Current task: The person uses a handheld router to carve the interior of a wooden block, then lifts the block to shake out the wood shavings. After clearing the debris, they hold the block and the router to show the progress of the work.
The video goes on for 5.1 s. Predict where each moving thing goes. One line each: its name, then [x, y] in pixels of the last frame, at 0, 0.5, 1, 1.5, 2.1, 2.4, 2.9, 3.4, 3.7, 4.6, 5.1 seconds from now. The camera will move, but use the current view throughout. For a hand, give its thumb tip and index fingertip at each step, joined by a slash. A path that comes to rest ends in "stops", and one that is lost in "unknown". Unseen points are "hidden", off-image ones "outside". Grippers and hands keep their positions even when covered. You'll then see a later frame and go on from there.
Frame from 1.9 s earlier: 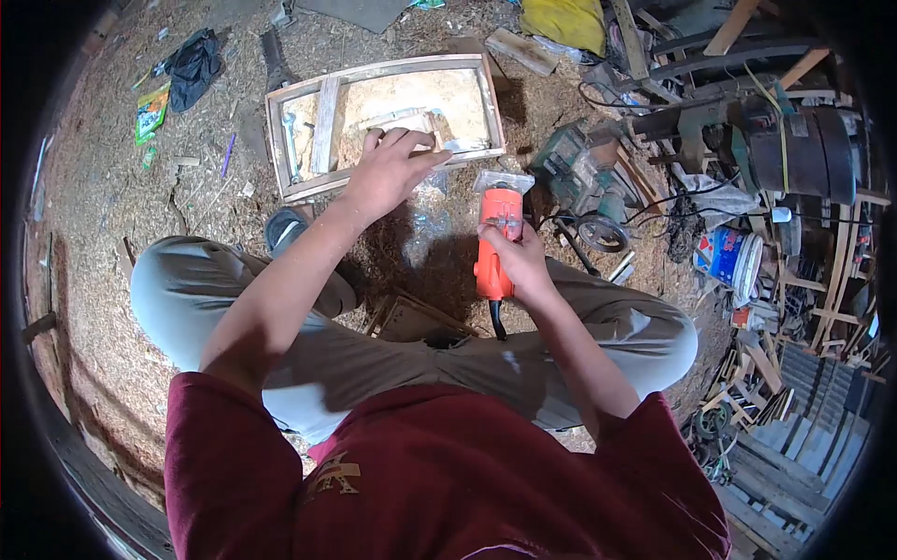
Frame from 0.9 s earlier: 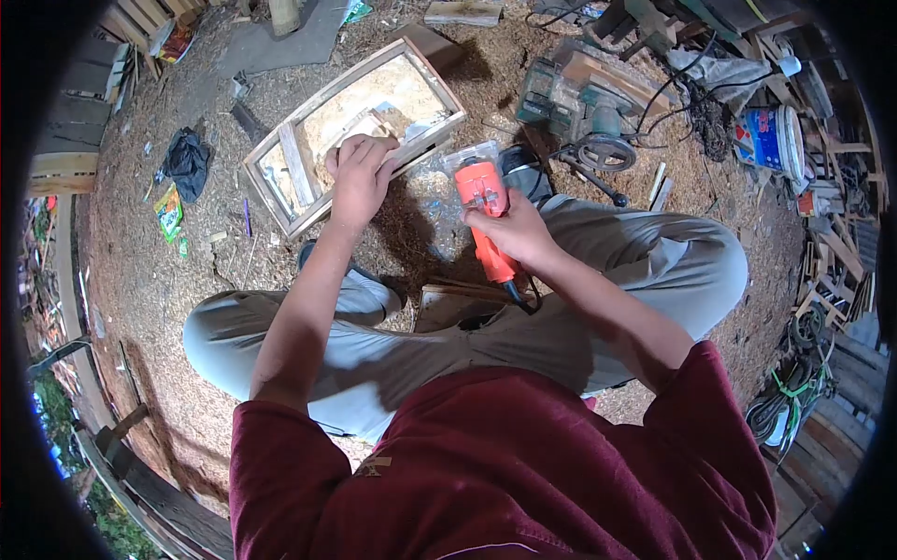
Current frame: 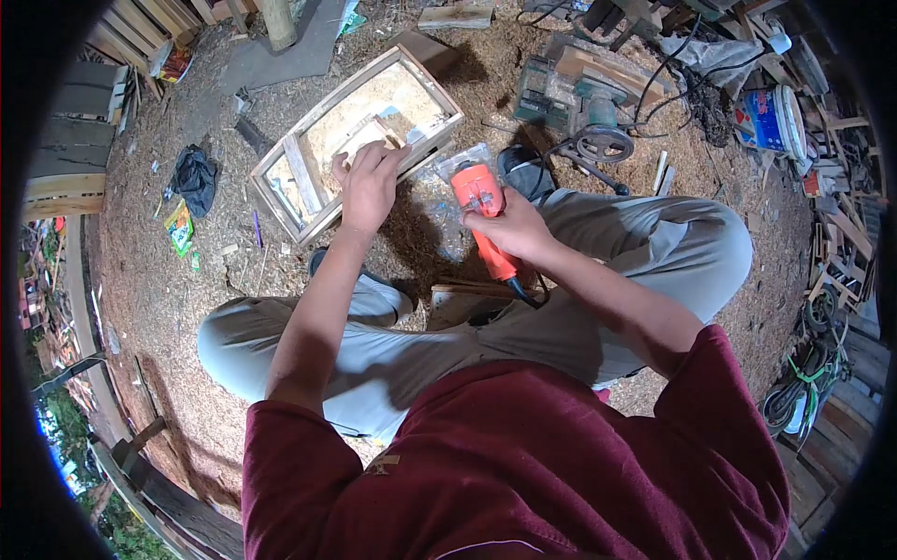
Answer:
orange handheld router: [482, 210] [476, 212] [472, 215] [469, 219] [471, 218] [475, 214] [482, 188] [528, 120] outside [322, 102] [320, 123]
small square hollowed wooden block: [370, 137] [370, 137] [370, 137] [370, 137] [370, 137] [370, 137] [366, 134] [226, 148] [105, 117] [141, 64] [172, 42]
left hand: [392, 167]/[404, 151] [386, 169]/[401, 151] [369, 166]/[382, 156] [381, 175]/[382, 171] [366, 144]/[349, 157] [376, 140]/[355, 157] [342, 127]/[331, 137] [216, 174]/[211, 132] [95, 150]/[128, 106] [103, 91]/[128, 57] [131, 57]/[156, 37]

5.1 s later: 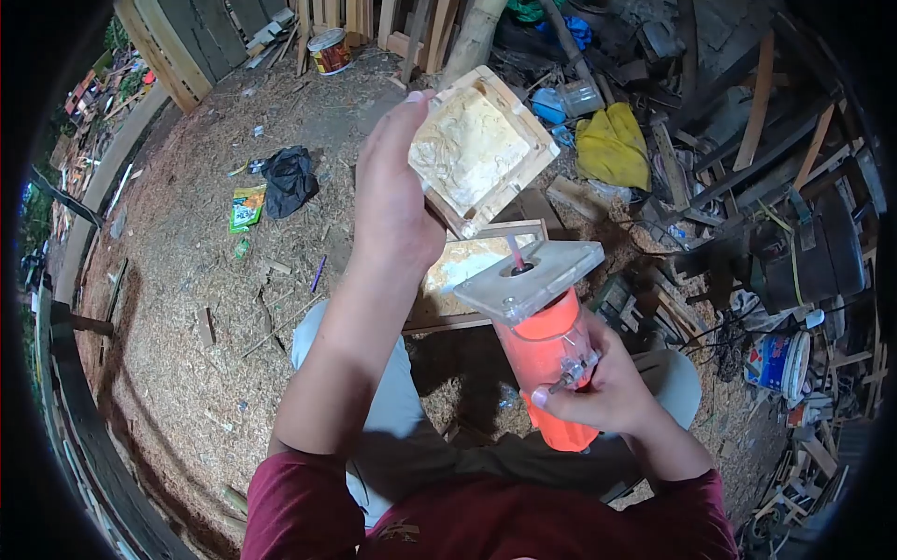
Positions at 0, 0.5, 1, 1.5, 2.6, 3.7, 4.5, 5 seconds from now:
orange handheld router: [547, 344] [558, 359] [553, 374] [549, 373] [543, 374] stops
small square hollowed wooden block: [475, 150] [523, 171] [532, 190] [534, 195] [525, 198] [519, 196] stops
left hand: [413, 97]/[436, 95] [455, 107]/[466, 117] [481, 120]/[503, 116] [496, 130]/[512, 126] [497, 140]/[507, 137] [487, 140]/[498, 136] stops
right hand: [532, 398]/[530, 316] [544, 410]/[546, 334] [537, 424]/[542, 351] [533, 422]/[540, 347] [528, 422]/[535, 351] stops

